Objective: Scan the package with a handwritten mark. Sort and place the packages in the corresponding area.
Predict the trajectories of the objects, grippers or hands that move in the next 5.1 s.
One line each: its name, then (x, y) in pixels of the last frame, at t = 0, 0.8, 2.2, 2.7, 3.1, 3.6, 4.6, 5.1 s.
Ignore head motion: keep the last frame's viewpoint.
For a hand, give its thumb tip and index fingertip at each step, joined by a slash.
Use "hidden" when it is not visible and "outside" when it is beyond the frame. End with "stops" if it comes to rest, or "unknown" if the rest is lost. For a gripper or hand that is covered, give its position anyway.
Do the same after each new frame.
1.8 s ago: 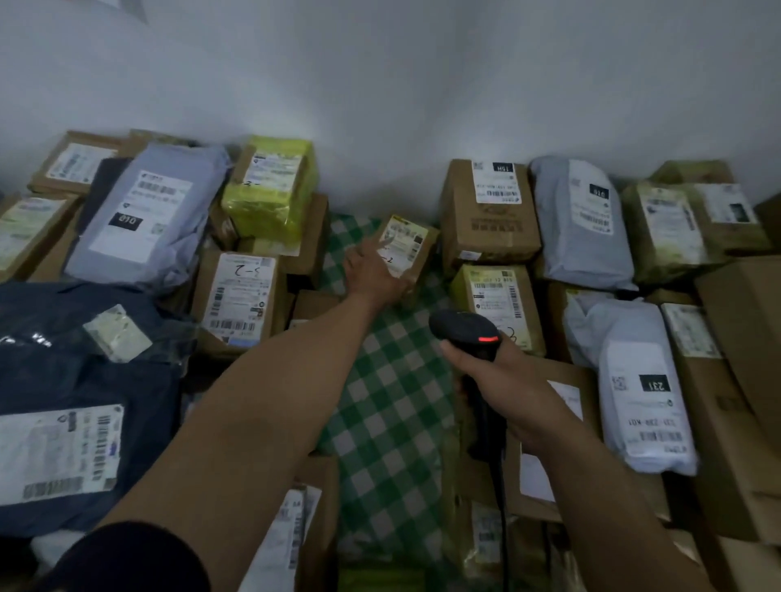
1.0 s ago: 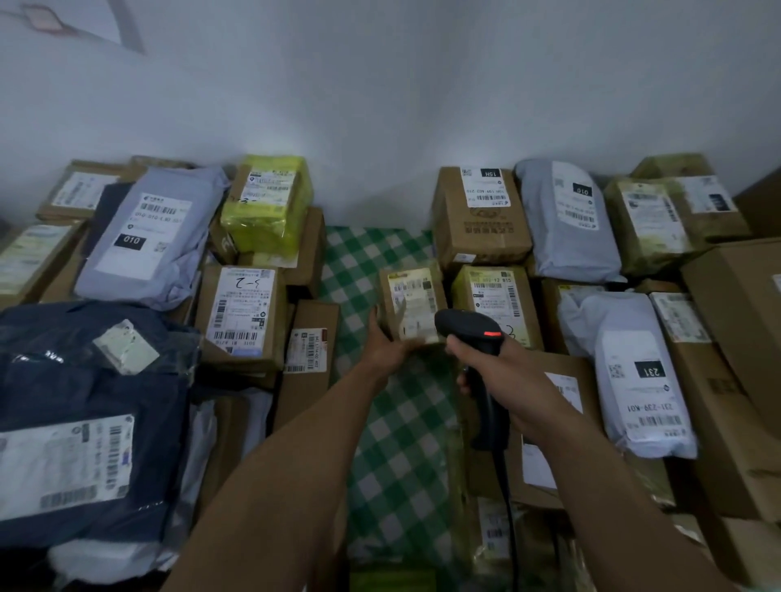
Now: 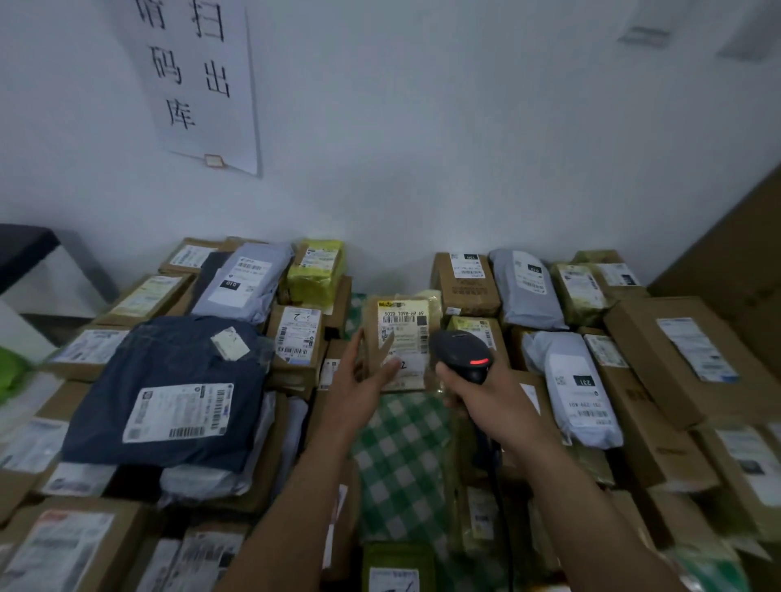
black barcode scanner: (467, 365) (442, 418) (447, 336) (452, 337) (470, 332) (541, 392) (558, 452) (548, 459)
small brown box with handwritten yellow-white label: (402, 342) (366, 342) (382, 297) (375, 307) stops
brown cardboard box with 231 label: (527, 409) (527, 409) (527, 409) (527, 409) (527, 409) (509, 418) (484, 397) (481, 436)
left hand: (403, 361)/(375, 327) (358, 345)/(348, 295) (376, 300)/(355, 296) (383, 332)/(391, 317) (397, 329)/(400, 322) (503, 428)/(493, 403) (467, 438)/(447, 408) (439, 453)/(444, 450)
right hand: (437, 363)/(447, 343) (414, 434)/(426, 400) (423, 330)/(433, 324) (430, 333)/(438, 329) (449, 327)/(453, 321) (512, 382)/(515, 375) (527, 434)/(551, 418) (513, 446)/(542, 420)

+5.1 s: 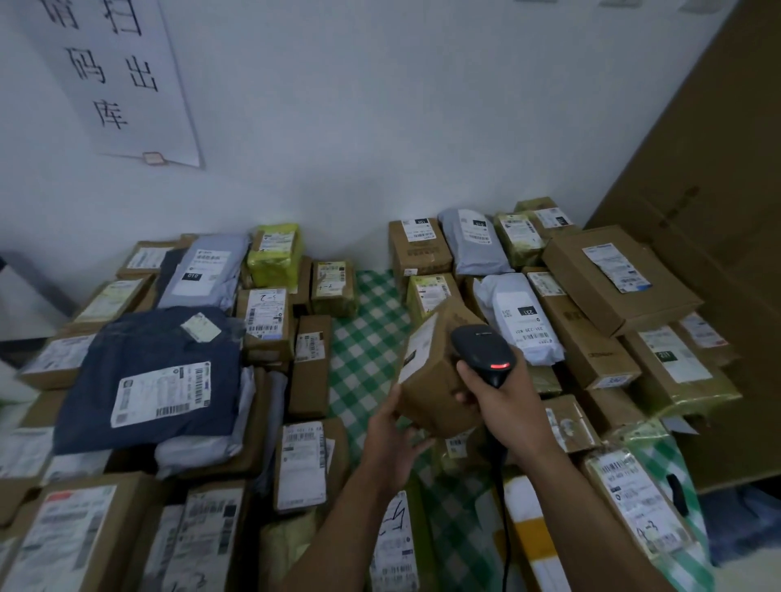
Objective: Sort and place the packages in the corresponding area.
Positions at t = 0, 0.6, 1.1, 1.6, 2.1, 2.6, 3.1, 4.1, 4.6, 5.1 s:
black barcode scanner: (488, 365) (489, 374) (464, 368) (438, 363) (444, 359) (437, 366) (433, 366) (453, 366) (453, 365) (453, 378)
brown cardboard box with 231 label: (439, 366) (402, 349) (380, 340) (364, 338) (365, 349) (380, 385) (381, 377) (393, 369) (377, 390) (365, 375)
left hand: (404, 385)/(410, 386) (387, 368)/(377, 349) (382, 353)/(336, 317) (361, 356)/(317, 324) (360, 355)/(321, 330) (396, 376)/(379, 370) (378, 354)/(364, 378) (418, 317)/(397, 327) (408, 370)/(399, 352) (403, 360)/(349, 338)
right hand: (458, 360)/(481, 336) (459, 371)/(474, 350) (432, 367)/(446, 342) (410, 365)/(416, 346) (416, 359)/(424, 339) (411, 360)/(429, 350) (411, 364)/(430, 350) (426, 366)/(437, 358) (426, 358)/(445, 358) (428, 376)/(443, 371)

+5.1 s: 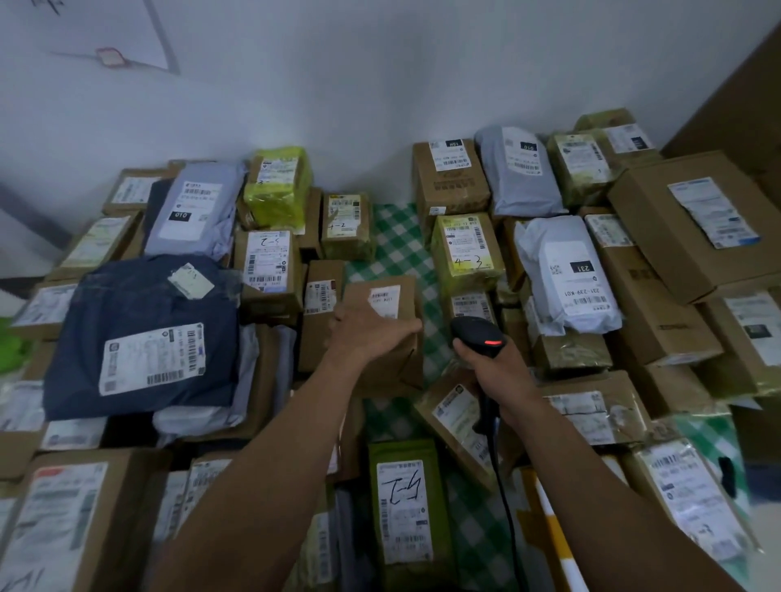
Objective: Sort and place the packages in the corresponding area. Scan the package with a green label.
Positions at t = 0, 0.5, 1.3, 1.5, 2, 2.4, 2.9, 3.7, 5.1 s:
black barcode scanner: (482, 345) (482, 379) (532, 435) (549, 416) (548, 384) (543, 380) (543, 360) (562, 325) (445, 368)
brown cardboard box with 231 label: (381, 332) (385, 409) (363, 494) (376, 496) stops
flat taped brown box with yellow-green label: (461, 421) (461, 421) (461, 421) (461, 421) (472, 426) (452, 396) (422, 372) (446, 422) (340, 317)
left hand: (424, 326)/(362, 293) (439, 454)/(351, 396) (464, 502)/(387, 445) (474, 433)/(443, 392) (455, 407)/(439, 375) (430, 380)/(424, 361) (406, 397)/(325, 338) (429, 461)/(396, 411) (357, 350)/(311, 329)
right hand: (453, 342)/(470, 334) (452, 382)/(462, 360) (497, 442)/(497, 416) (514, 417)/(518, 396) (512, 380)/(527, 367) (509, 376)/(526, 362) (509, 361)/(533, 329) (508, 334)/(552, 266) (410, 382)/(415, 347)

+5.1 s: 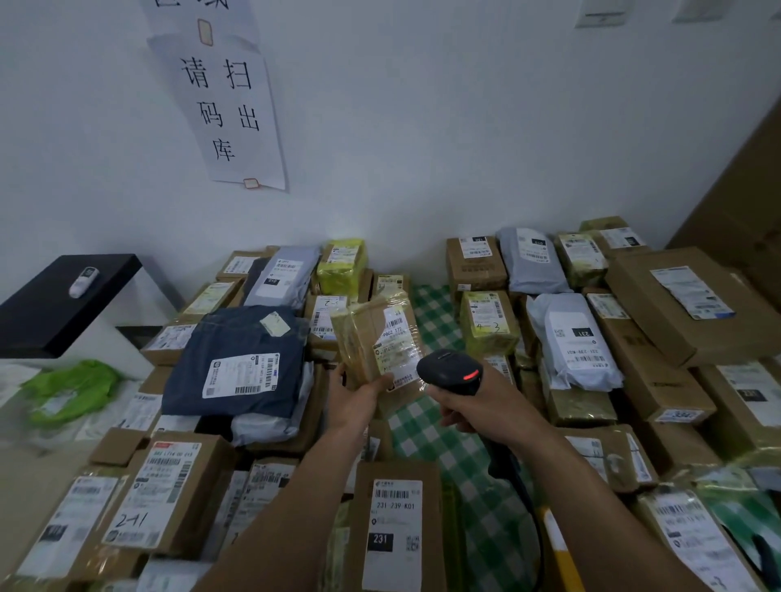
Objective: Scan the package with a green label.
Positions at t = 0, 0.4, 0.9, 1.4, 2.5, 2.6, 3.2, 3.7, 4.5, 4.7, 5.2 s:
black barcode scanner: (455, 380) (468, 361) (461, 319) (458, 312) (517, 299) (518, 301) (517, 296) (553, 323) (502, 374) (494, 375) (485, 381)
flat taped brown box with yellow-green label: (382, 350) (413, 346) (397, 287) (392, 271) (389, 265) stops
printed brown cardboard box with 150 label: (476, 262) (476, 262) (476, 262) (476, 262) (476, 260) (475, 261) (456, 237) (482, 305) (422, 340) (412, 337) (402, 342)
left hand: (393, 375)/(359, 360) (407, 366)/(401, 363) (377, 294)/(385, 298) (374, 272)/(374, 277) (466, 266)/(468, 272) (465, 269)/(470, 274) (443, 260)/(439, 255) (466, 355)/(452, 324) (420, 370)/(376, 336) (408, 368)/(366, 338) (402, 369)/(359, 342)
right hand: (429, 385)/(435, 366) (438, 359)/(456, 338) (436, 317)/(452, 306) (437, 310)/(451, 302) (495, 294)/(508, 294) (496, 295)/(509, 296) (494, 290)/(509, 292) (525, 315)/(551, 304) (466, 379)/(496, 346) (463, 377)/(478, 354) (455, 380)/(467, 359)

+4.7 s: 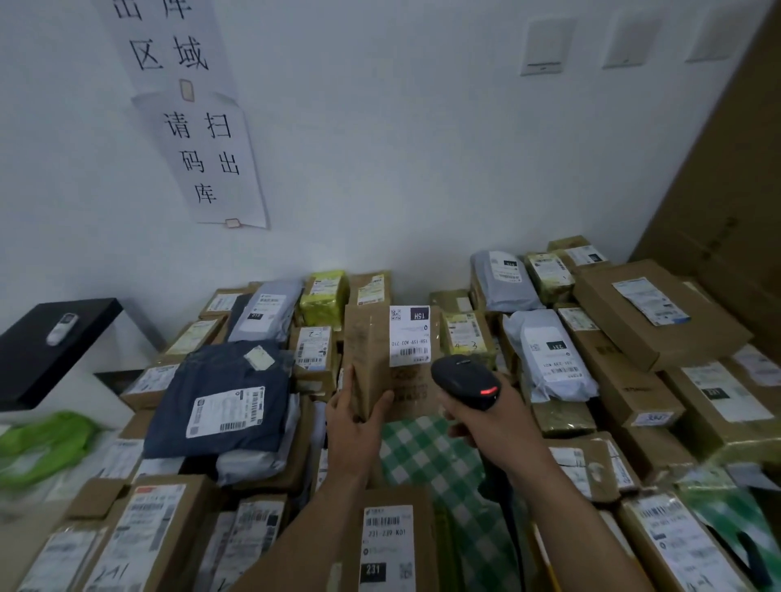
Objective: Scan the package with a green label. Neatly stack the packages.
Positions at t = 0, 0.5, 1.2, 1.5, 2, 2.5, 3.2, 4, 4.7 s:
black barcode scanner: (470, 389) (463, 397) (469, 399) (454, 391) (463, 385) (467, 388) (510, 388) (494, 373) (443, 393)
printed brown cardboard box with 150 label: (393, 360) (384, 366) (419, 384) (384, 368) (394, 379) (389, 365) stops
yellow-taped box marked 4-3: (466, 336) (466, 336) (466, 336) (466, 336) (466, 336) (466, 336) (466, 335) (437, 368) (369, 368)
left hand: (390, 390)/(349, 364) (385, 392)/(343, 369) (403, 397)/(401, 402) (369, 381)/(371, 388) (385, 390)/(372, 386) (414, 393)/(414, 369) (466, 340)/(448, 338) (440, 396)/(400, 358) (378, 390)/(332, 354)
right hand: (441, 394)/(454, 370) (434, 398)/(445, 377) (441, 397)/(456, 376) (429, 390)/(442, 372) (439, 387)/(452, 371) (443, 388)/(454, 376) (487, 385)/(499, 373) (466, 370)/(483, 354) (414, 404)/(430, 371)

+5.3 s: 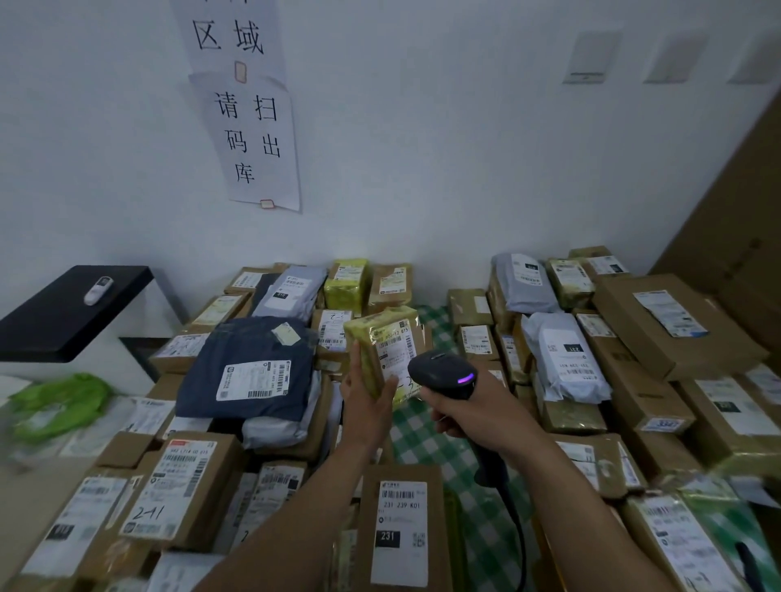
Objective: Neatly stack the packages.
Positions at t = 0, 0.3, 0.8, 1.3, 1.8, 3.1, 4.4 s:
black barcode scanner: (448, 382) (449, 378) (449, 365) (433, 347) (437, 353) (562, 431) (558, 441)
yellow-taped box marked 4-3: (388, 352) (389, 351) (353, 330) (366, 308) (371, 307) (376, 330) (376, 330)
small taped brown box with creased white label: (587, 465) (587, 465) (587, 465) (587, 465) (587, 465) hidden (490, 432)
left hand: (398, 372)/(353, 337) (392, 374)/(355, 340) (365, 340)/(324, 323) (384, 317)/(352, 301) (387, 321)/(357, 303) (501, 438)/(495, 413) (502, 456)/(471, 401)
right hand: (422, 389)/(429, 370) (424, 385)/(431, 365) (426, 368)/(434, 353) (413, 351)/(420, 337) (416, 355)/(426, 344) (533, 424)/(543, 410) (529, 431)/(553, 409)

